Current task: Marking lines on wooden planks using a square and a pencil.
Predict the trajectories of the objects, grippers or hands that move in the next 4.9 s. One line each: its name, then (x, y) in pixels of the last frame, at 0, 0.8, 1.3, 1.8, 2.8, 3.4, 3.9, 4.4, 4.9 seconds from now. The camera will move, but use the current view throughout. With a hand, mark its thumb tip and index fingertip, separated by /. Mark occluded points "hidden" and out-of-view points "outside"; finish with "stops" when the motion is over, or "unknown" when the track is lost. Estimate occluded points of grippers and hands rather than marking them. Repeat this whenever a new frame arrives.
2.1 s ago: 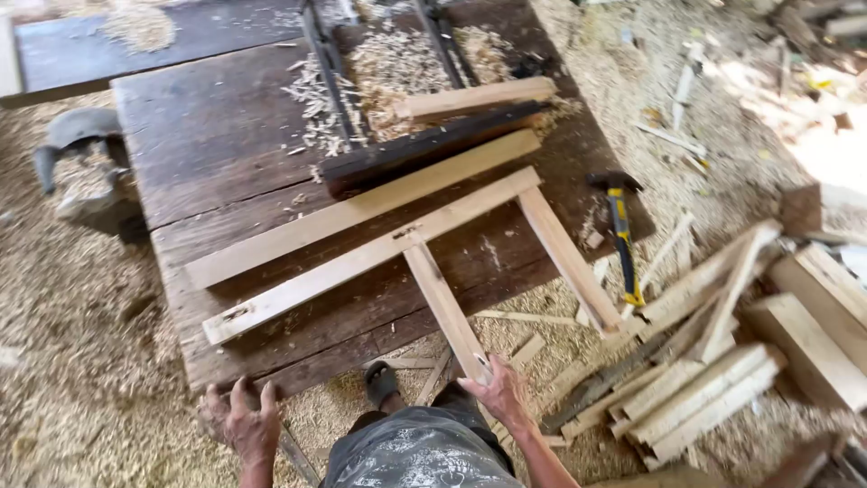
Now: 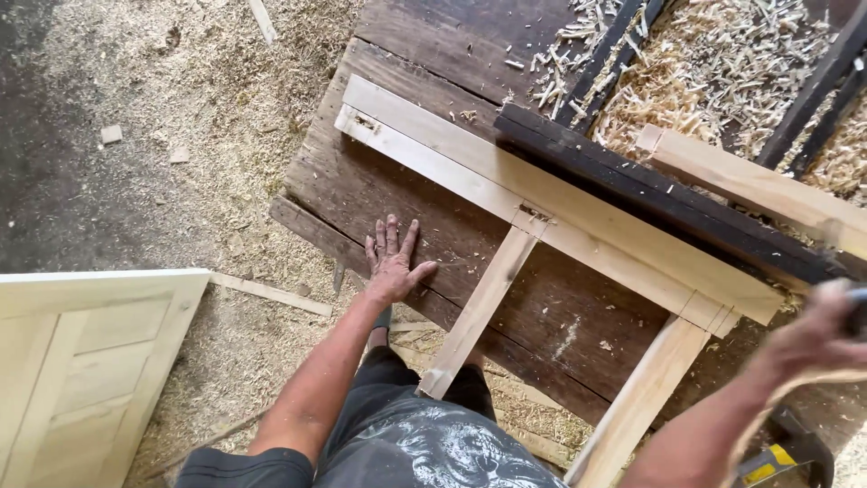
long wooden plank with mortises: (535, 222) (535, 222) (535, 222) (535, 222) (535, 222) (503, 229) (487, 222) (427, 196) (445, 215)
long plain wooden plank: (555, 198) (555, 198) (555, 198) (555, 198) (555, 198) (523, 205) (500, 199) (439, 176) (422, 207)
narrow short wooden rail: (480, 309) (480, 309) (457, 313) (481, 390) (589, 47) stops
wide short wooden rail: (642, 400) (642, 400) (642, 400) (642, 400) (665, 405) (614, 390) (558, 375) (753, 379) (717, 359)
white marking pencil: hidden (446, 383) hidden hidden (664, 458) (566, 423) (511, 403) (576, 351) (645, 295)
left hand: (435, 265)/(413, 220) (371, 166)/(341, 122) (417, 144)/(397, 121) (416, 157)/(401, 126) (393, 208)/(377, 147) (429, 234)/(447, 165) (414, 229)/(429, 156) (366, 206)/(376, 129) (261, 178)/(224, 161)

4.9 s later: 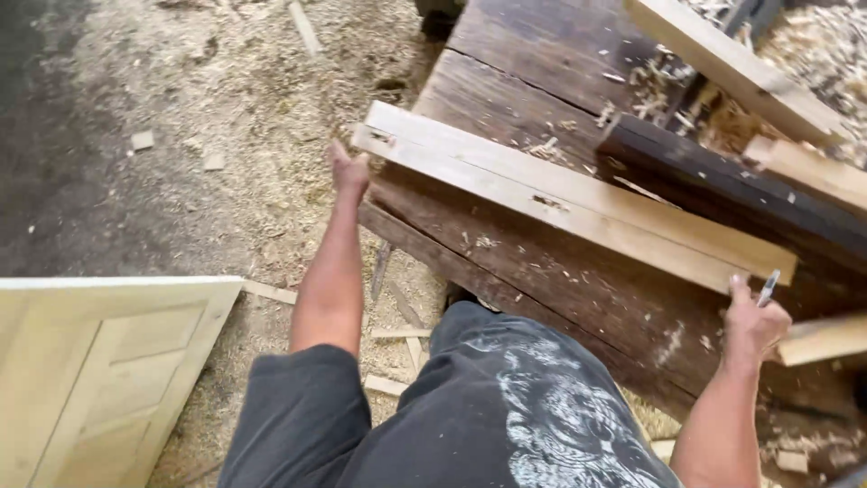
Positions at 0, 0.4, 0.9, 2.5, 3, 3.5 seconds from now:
long wooden plank with mortises: (542, 206) (562, 255) (525, 268) (605, 258) (638, 243) (638, 243)
long plain wooden plank: (569, 186) (569, 186) (552, 200) (615, 289) (628, 269) (628, 269)
black tape measure: outside outside outside (841, 395) (728, 361) (604, 324)
white marking pencil: (768, 287) (767, 341) (750, 283) outside (778, 370) (654, 331)
left hand: (366, 154)/(329, 134) (379, 169)/(372, 158) (374, 124)/(368, 114) (548, 297)/(567, 230) (589, 298)/(634, 245) (600, 305)/(641, 238)
right hand: (744, 279)/(747, 300) (736, 327)/(745, 343) (731, 280)/(740, 287) (831, 404)/outside unknown

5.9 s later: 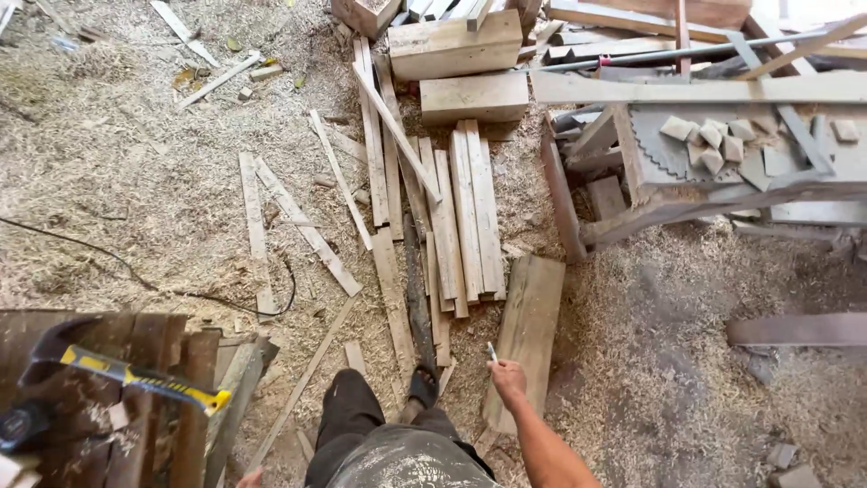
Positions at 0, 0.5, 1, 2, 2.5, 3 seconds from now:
white marking pencil: (493, 354) (486, 206) (480, 84) (274, 88) (186, 90) hidden
right hand: (489, 362)/(491, 371) (513, 297)/(523, 300) (477, 97)/(480, 99) (238, 36)/(238, 38) (190, 89)/(197, 92) (89, 94)/(98, 90)

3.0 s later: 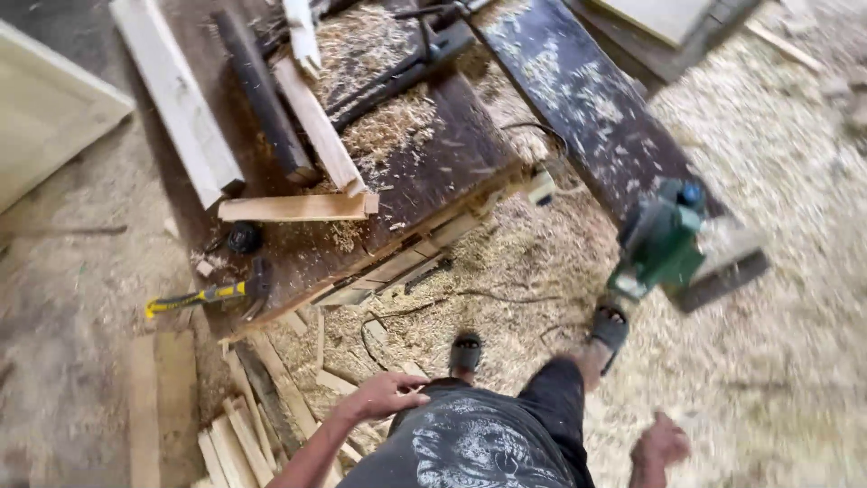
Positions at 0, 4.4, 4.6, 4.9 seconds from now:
left hand: (429, 401)/(432, 385) outside outside outside

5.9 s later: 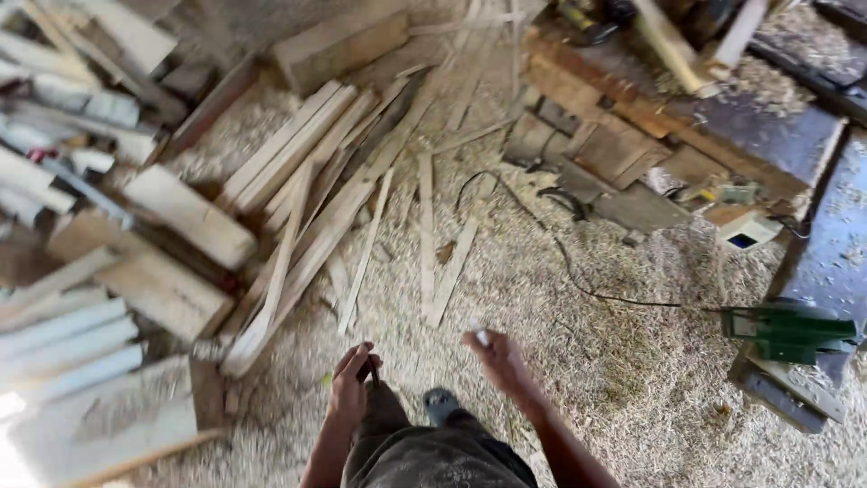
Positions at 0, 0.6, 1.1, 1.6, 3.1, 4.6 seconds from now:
white marking pencil: (482, 338) outside (177, 469) (133, 282) (315, 149) (305, 139)
metal try square: (368, 366) outside (136, 484) (117, 302) (330, 122) (332, 117)
left hand: (368, 353)/(381, 351) outside (166, 483)/(178, 481) (136, 307)/(145, 309) (299, 120)/(330, 101) (279, 116)/(318, 103)
right hand: (478, 343)/(472, 354) outside outside/(175, 480) (124, 287)/(132, 289) (306, 143)/(307, 148) (300, 130)/(300, 136)

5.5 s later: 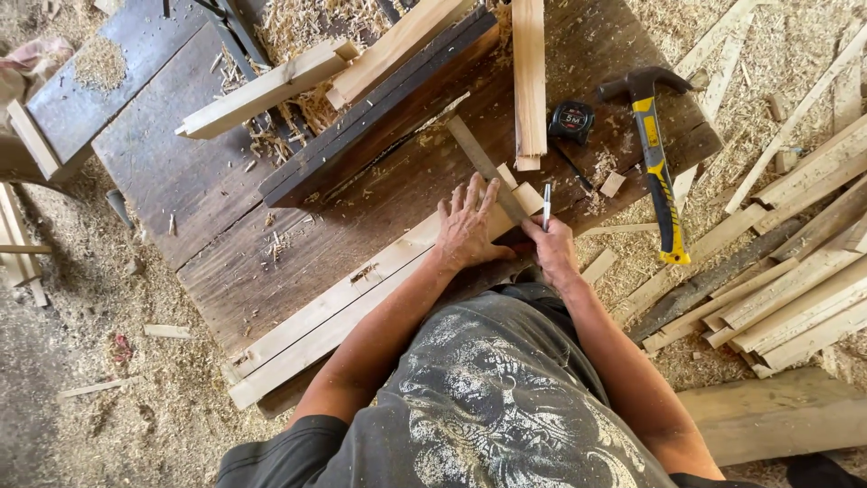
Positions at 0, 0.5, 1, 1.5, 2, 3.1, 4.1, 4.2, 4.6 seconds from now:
white marking pencil: (546, 206) (544, 206) (567, 164) (524, 184) (571, 213) (566, 214) (518, 227) (515, 225) (532, 209)
metal try square: (488, 172) (486, 174) (485, 170) (481, 168) (484, 168) (487, 166) (460, 191) (461, 187) (476, 167)
left hand: (512, 258)/(493, 178) (512, 255)/(492, 178) (509, 254)/(490, 179) (508, 256)/(491, 179) (508, 254)/(490, 177) (509, 249)/(493, 174) (496, 262)/(457, 190) (495, 263)/(458, 189) (501, 248)/(474, 173)
right hand: (525, 222)/(525, 225) (524, 221)/(525, 226) (535, 163)/(524, 178) (508, 179)/(503, 171) (558, 218)/(552, 227) (542, 205)/(538, 204) (500, 235)/(499, 239) (497, 236)/(495, 238) (510, 218)/(510, 222)

